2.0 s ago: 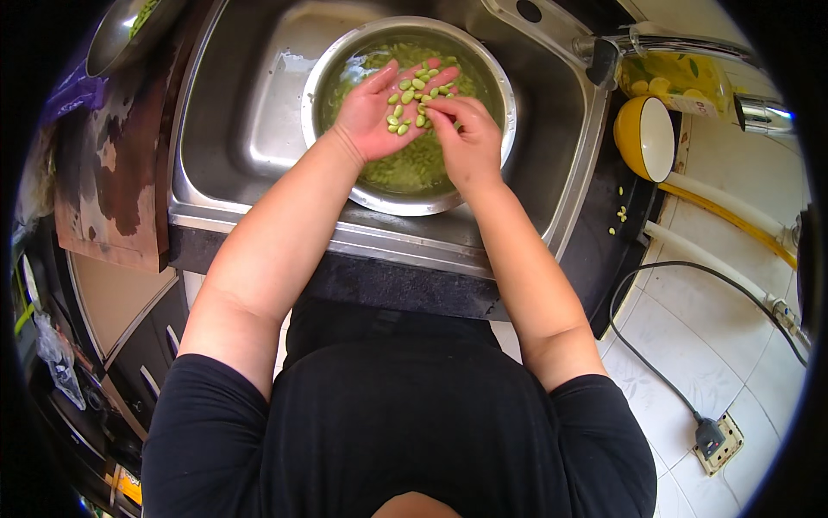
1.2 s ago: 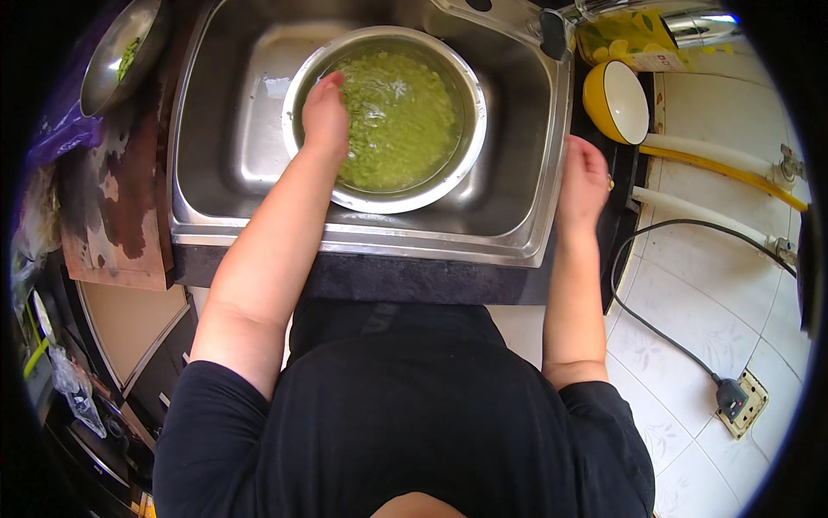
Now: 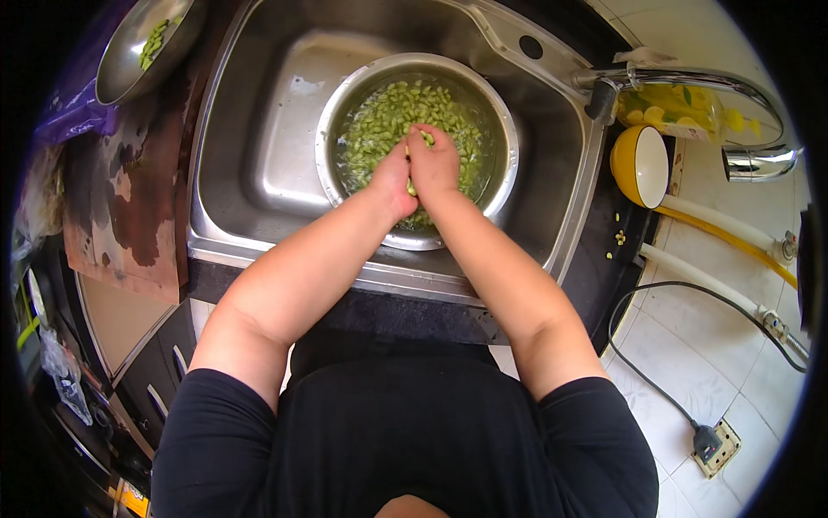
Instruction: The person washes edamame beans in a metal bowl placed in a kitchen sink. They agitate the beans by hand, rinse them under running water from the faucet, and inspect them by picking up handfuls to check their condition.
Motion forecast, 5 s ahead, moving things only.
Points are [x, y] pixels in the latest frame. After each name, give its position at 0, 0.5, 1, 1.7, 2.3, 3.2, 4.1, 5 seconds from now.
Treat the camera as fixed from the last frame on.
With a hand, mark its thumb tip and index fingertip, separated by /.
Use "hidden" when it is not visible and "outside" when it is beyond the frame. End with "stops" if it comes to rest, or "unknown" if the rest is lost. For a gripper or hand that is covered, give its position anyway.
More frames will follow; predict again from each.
handful of green edamame beans: [414, 158] [407, 160] [407, 158] [412, 152] [404, 174] [402, 162] [415, 154] [409, 164]
left hand: [403, 138]/[423, 145] [399, 135]/[419, 138] [401, 133]/[424, 140] [386, 110]/[383, 115] [399, 131]/[414, 142] [403, 134]/[420, 142] [377, 116]/[372, 120] [409, 136]/[427, 143]
right hand: [412, 134]/[414, 132] [403, 139]/[401, 130] [409, 142]/[413, 125] [433, 128]/[440, 115] [423, 140]/[405, 145] [411, 142]/[411, 130] [458, 119]/[457, 125] [415, 142]/[420, 139]

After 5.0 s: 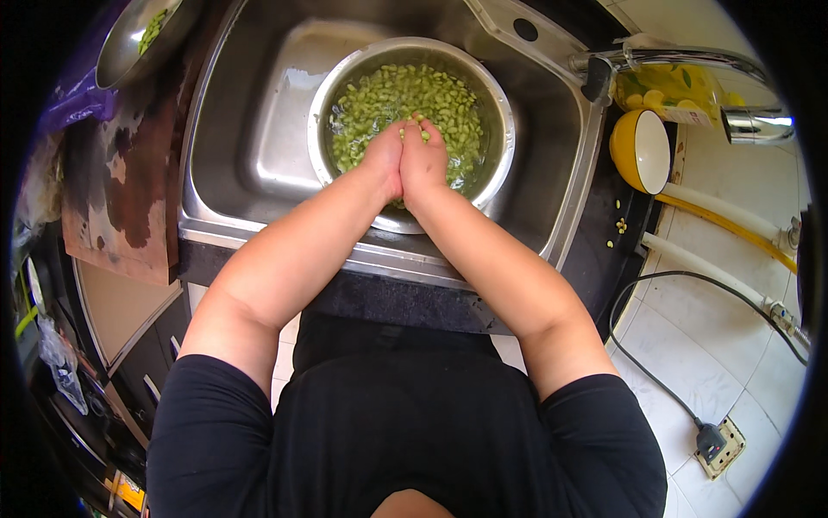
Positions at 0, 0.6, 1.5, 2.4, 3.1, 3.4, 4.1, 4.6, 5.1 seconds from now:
handful of green edamame beans: [405, 149] [413, 151] [406, 126] [415, 164] [428, 167] [415, 142] [404, 148] [416, 142] [412, 140]
left hand: [404, 120]/[423, 127] [408, 119]/[425, 126] [405, 81]/[400, 82] [413, 139]/[430, 149] [428, 124]/[442, 135] [424, 77]/[423, 75] [399, 112]/[408, 123] [397, 99]/[424, 105] [381, 101]/[421, 101]
right hand: [410, 126]/[416, 124] [416, 111]/[415, 103] [424, 87]/[424, 90] [430, 127]/[423, 126] [438, 116]/[437, 110] [456, 88]/[458, 87] [425, 119]/[412, 127] [455, 125]/[436, 118] [486, 137]/[463, 126]

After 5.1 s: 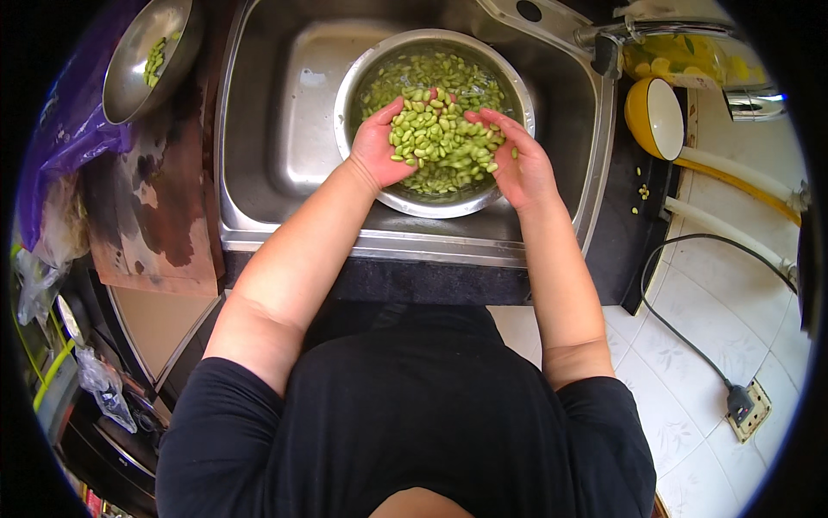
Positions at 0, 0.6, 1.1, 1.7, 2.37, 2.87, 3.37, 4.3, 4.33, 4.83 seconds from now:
handful of green edamame beans: [437, 131] [391, 128] [424, 139] [427, 133] [440, 133] stops
left hand: [402, 96]/[439, 92] [380, 104]/[394, 99] [387, 107]/[399, 114] [401, 103]/[421, 101] [405, 96]/[420, 103] [408, 108]/[407, 93] [411, 114]/[411, 95] [415, 127]/[411, 117] [416, 129]/[411, 119] [393, 104]/[394, 102]
right hand: [507, 121]/[484, 112] [493, 111]/[495, 105] [442, 90]/[445, 91] [447, 112]/[431, 118] [525, 91]/[515, 88] [596, 66]/[610, 56] [474, 110]/[466, 99] [542, 129]/[508, 145] [544, 130]/[511, 147] [524, 113]/[515, 138]

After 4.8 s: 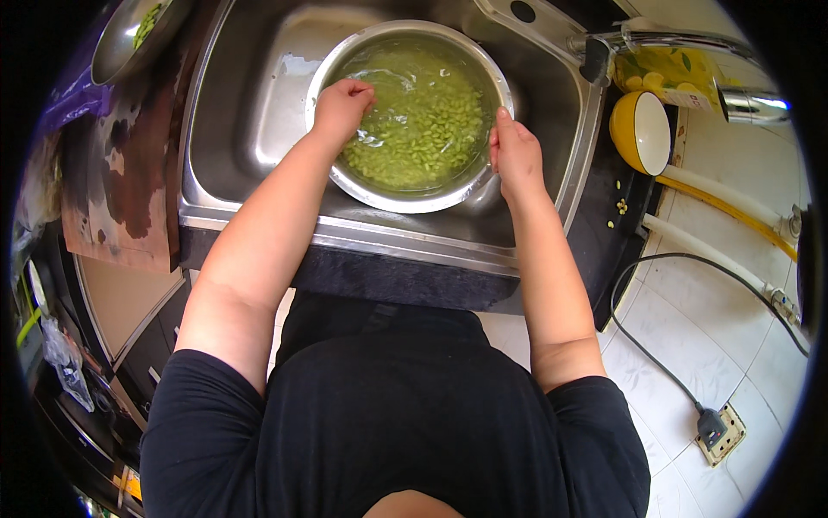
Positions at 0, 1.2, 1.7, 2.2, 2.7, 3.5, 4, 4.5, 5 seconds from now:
left hand: [371, 93]/[372, 91] [352, 74]/[356, 67] [391, 126]/[395, 117] [376, 90]/[376, 84] [415, 134]/[418, 99] [446, 95]/[446, 98] [313, 147]/[318, 128] [339, 160]/[342, 148] [341, 165]/[342, 155]
right hand: [503, 112]/[490, 137] [580, 59]/[595, 45] [523, 136]/[523, 126] [441, 131]/[440, 127] [458, 103]/[439, 105] [490, 144]/[480, 134] [477, 201]/[480, 190] [495, 201]/[497, 197] [495, 203]/[495, 200]

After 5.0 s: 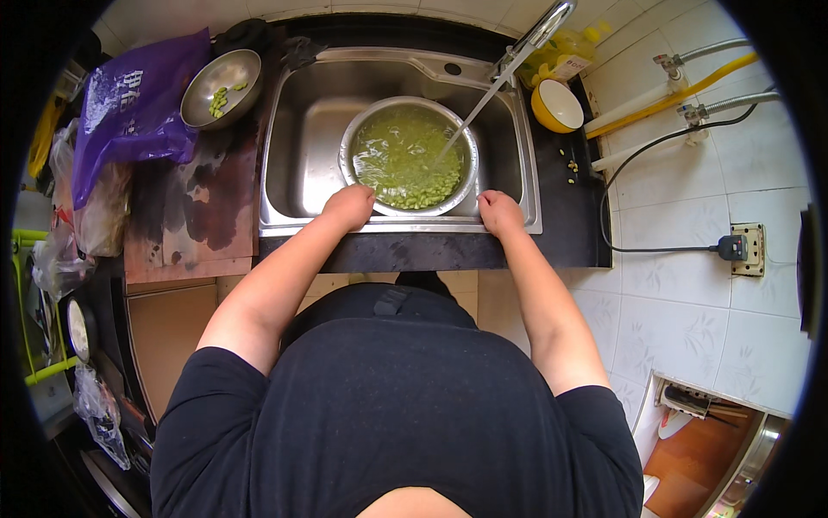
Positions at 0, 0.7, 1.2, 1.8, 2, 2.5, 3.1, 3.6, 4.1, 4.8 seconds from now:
left hand: [371, 198]/[370, 195] [366, 192]/[363, 186] [366, 194]/[362, 188] [364, 190]/[361, 185] [353, 185]/[348, 178] [343, 176]/[333, 169] [351, 180]/[346, 180] [349, 184]/[345, 183] [349, 188]/[342, 185] [346, 181]/[343, 185]
right hand: [483, 198]/[483, 200] [479, 197]/[479, 195] [471, 190]/[471, 189] [472, 188]/[474, 190] [476, 185]/[479, 186] [474, 162]/[478, 158] [468, 178]/[476, 177] stops

